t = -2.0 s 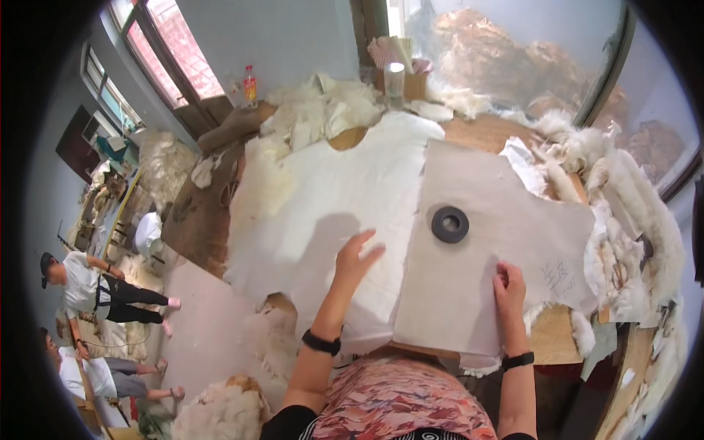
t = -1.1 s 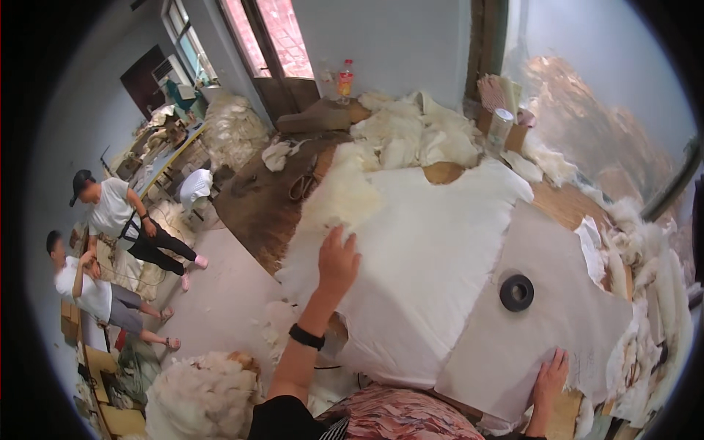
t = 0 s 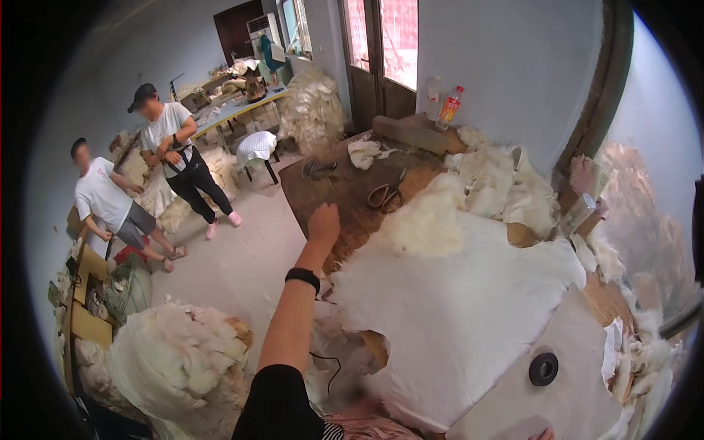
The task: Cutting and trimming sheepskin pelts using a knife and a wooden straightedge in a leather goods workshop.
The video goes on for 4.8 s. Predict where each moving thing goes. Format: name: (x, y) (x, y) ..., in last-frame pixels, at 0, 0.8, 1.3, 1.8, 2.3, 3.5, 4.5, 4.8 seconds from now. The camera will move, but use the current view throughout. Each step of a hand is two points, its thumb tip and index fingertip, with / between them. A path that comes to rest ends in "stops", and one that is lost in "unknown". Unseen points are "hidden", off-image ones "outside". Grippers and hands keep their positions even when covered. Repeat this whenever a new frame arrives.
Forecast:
curved-blade knife with dark handle: (319, 168) (309, 168) (348, 164) (410, 161) (559, 431) outside outside outside
left hand: (336, 218)/(333, 215) (330, 173)/(333, 166) (326, 177)/(337, 170) (398, 165)/(419, 149) (528, 414)/(552, 406) (454, 419)/(474, 399) (466, 423)/(480, 401) (444, 397)/(448, 383)
right hand: (531, 437)/(546, 431) outside outside (511, 437)/(530, 432) (511, 439)/(530, 418) outside unknown

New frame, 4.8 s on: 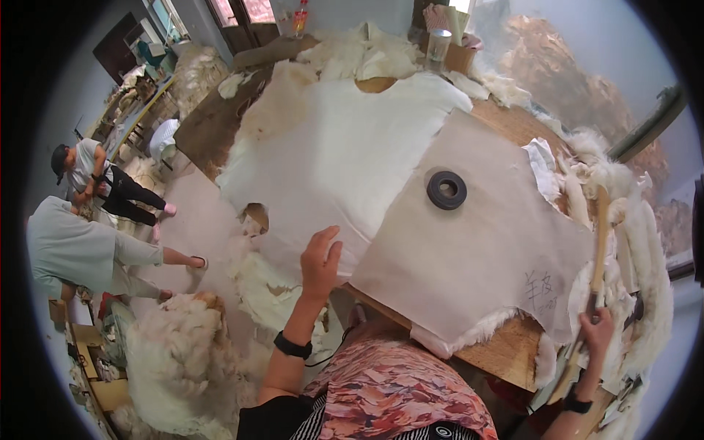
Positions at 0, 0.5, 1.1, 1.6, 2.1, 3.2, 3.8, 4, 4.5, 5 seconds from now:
curved-blade knife with dark handle: (592, 307) (451, 288) (451, 287) (444, 284) (444, 291) (467, 307) (452, 247) (430, 220) (427, 204) (392, 259)
wooden straightedge: (595, 286) (411, 258) (415, 257) (418, 253) (433, 262) (457, 280) (445, 237) (420, 218) (417, 213) (417, 201)
black ring weight: (447, 190) (447, 190) (447, 190) (447, 190) (447, 190) (479, 211) stops
grey pattern template: (479, 231) (479, 231) (479, 234) (479, 227) (492, 224) (486, 240) stops
large white sheepskin pelt: (330, 170) (324, 179) (327, 176) (325, 171) (335, 157) (339, 155) (327, 151) (322, 149) (324, 151) (331, 158)
left hand: (340, 247)/(337, 231) (359, 301)/(359, 280) (382, 269)/(376, 265) (357, 283)/(366, 277) (371, 240)/(381, 228) (461, 224)/(462, 189) (359, 265)/(370, 240) (351, 277)/(365, 261) (337, 298)/(351, 289) (341, 291)/(351, 283)
right hand: (585, 317)/(595, 313) (446, 301)/(462, 284) (445, 300)/(464, 285) (439, 300)/(460, 286) (442, 305)/(464, 293) (464, 322)/(483, 307) (434, 252)/(459, 267) (416, 221)/(441, 237) (418, 206)/(435, 217) (387, 252)/(379, 260)

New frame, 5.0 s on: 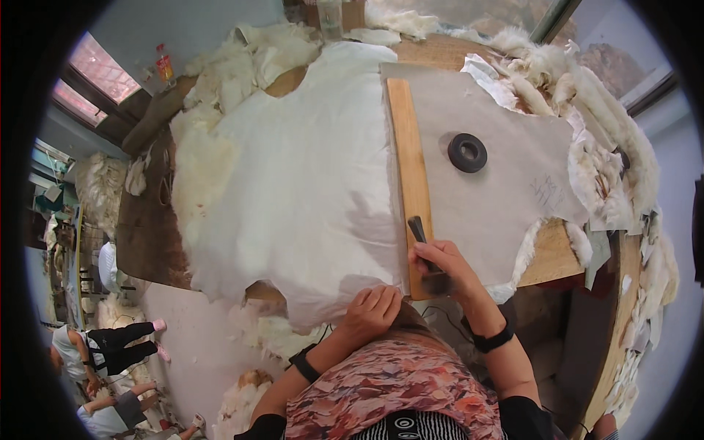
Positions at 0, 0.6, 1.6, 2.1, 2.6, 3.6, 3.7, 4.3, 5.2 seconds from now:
curved-blade knife with dark handle: (424, 249) (432, 279) (420, 269) (414, 204) (420, 165) (427, 157) (426, 156) (415, 164) (407, 114)
large white sheepskin pelt: (297, 187) (299, 186) (293, 182) (271, 182) (280, 153) (289, 173) (290, 171) (287, 162) (279, 123)
left hand: (389, 304)/(395, 292) (388, 310)/(393, 297) (393, 300)/(394, 293) (379, 287)/(378, 276) (296, 221)/(295, 215) (374, 189)/(374, 183) (375, 189)/(374, 184) (377, 186)/(376, 188) (354, 136)/(353, 130)
right hand: (417, 245)/(411, 256) (415, 280)/(412, 270) (405, 267)/(404, 256) (400, 208)/(399, 199) (404, 170)/(406, 162) (414, 157)/(411, 153) (411, 158)/(409, 154) (399, 168)/(402, 162) (391, 118)/(392, 110)

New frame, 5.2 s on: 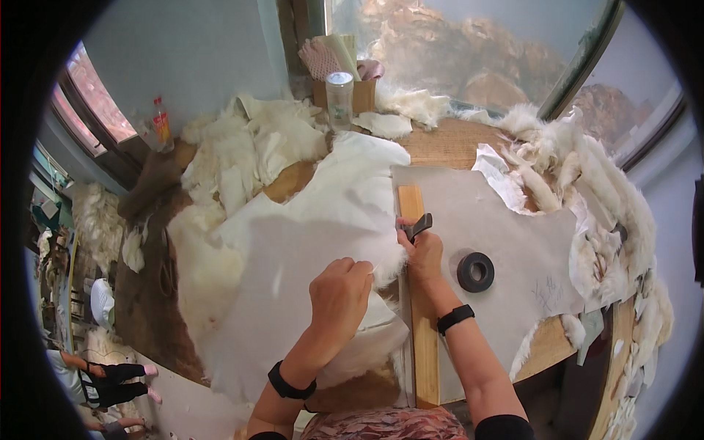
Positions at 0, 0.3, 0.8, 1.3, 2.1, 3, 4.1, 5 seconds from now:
curved-blade knife with dark handle: (416, 228) (410, 204) (404, 168) (454, 173) (411, 174) (425, 165) (423, 178) (414, 171)
large white sheepskin pelt: (292, 269) (289, 263) (289, 245) (294, 249) (300, 271) (302, 267) (312, 272) (321, 269)
left hand: (367, 277)/(367, 270) (354, 270)/(355, 263) (325, 266)/(330, 251) (366, 260)/(356, 251) (369, 182)/(374, 177) (380, 165)/(377, 161) (400, 164)/(400, 160) (381, 136)/(382, 133)
right hand: (400, 233)/(401, 223) (398, 211)/(399, 201) (393, 172)/(394, 164) (444, 166)/(444, 160) (397, 174)/(399, 169) (418, 158)/(420, 155) (414, 171)/(417, 168) (400, 164)/(401, 163)

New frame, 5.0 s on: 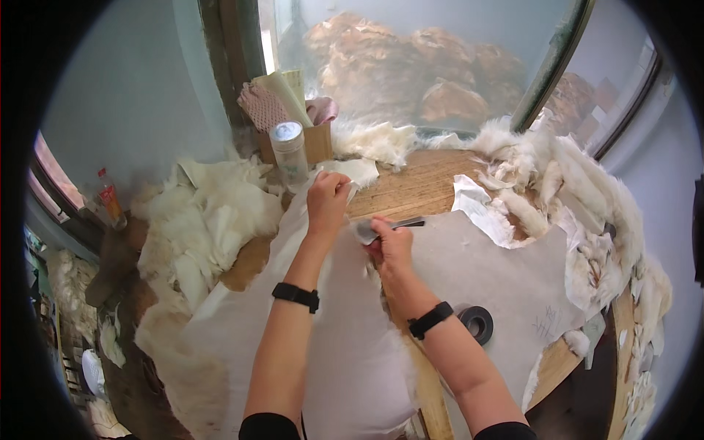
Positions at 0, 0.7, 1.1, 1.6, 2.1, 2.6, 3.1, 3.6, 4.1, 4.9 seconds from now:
curved-blade knife with dark handle: (385, 227) (425, 364) (412, 372) (546, 363) (533, 370) (500, 357) (493, 237) (468, 217) (500, 218) (504, 344)
wooden straightedge: (416, 354) (421, 371) (430, 380) (559, 363) (545, 380) (513, 385) (527, 375) (527, 375) (527, 375) (497, 361)
grey pattern template: (493, 302) (493, 302) (493, 302) (493, 302) (493, 302) (479, 325) (466, 319) (461, 320) (476, 313) (497, 356)
large white sheepskin pelt: (303, 341) (285, 356) (272, 363) (223, 343) (242, 353) stops
left hand: (342, 191)/(343, 187) (285, 346)/(273, 331) (349, 415)/(355, 409) (268, 375)/(267, 372) (375, 428)/(366, 420) (412, 413)/(406, 404) (393, 403)/(392, 402) (375, 394)/(375, 393) (377, 357)/(377, 352) (420, 421)/(414, 412)
right hand: (369, 221)/(369, 219) (426, 374)/(438, 370) (412, 386)/(428, 370) (544, 378)/(551, 361) (538, 379)/(540, 358) (507, 363)/(510, 345) (499, 251)/(501, 242) (480, 222)/(478, 216) (503, 227)/(507, 219) (504, 355)/(511, 336)

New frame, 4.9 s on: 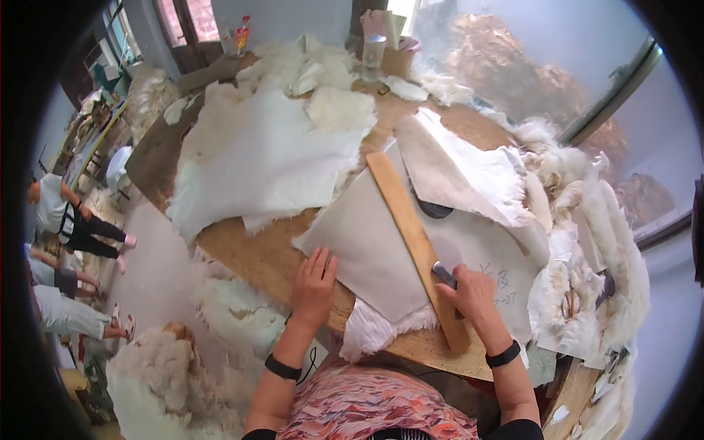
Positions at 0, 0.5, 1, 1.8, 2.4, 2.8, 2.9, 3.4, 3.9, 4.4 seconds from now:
curved-blade knife with dark handle: (445, 276) (437, 276) (443, 319) (427, 302) (413, 299) (424, 282) (413, 291) (403, 305) (399, 310) (372, 288)
wooden straightedge: (424, 251) (427, 256) (413, 298) (383, 275) (390, 286) stops
small white sheepskin scrap: (365, 328) (365, 328) (372, 328) (389, 324) (356, 320) (360, 326) (358, 326) stops
left hand: (330, 276)/(332, 258) (340, 271)/(334, 249) (357, 318)/(352, 305) (377, 320)/(372, 302) (385, 338)/(380, 324) (386, 341)/(384, 329) (385, 341)/(383, 328) (386, 342)/(383, 329) (384, 336)/(382, 330) (374, 336)/(375, 329)
right hand: (440, 287)/(456, 275) (434, 292)/(454, 278) (443, 330)/(456, 310) (432, 319)/(444, 300) (412, 309)/(417, 310) (426, 269)/(410, 271) (407, 291)/(397, 286) (389, 314)/(382, 303) (390, 319)/(382, 310) (363, 297)/(355, 287)

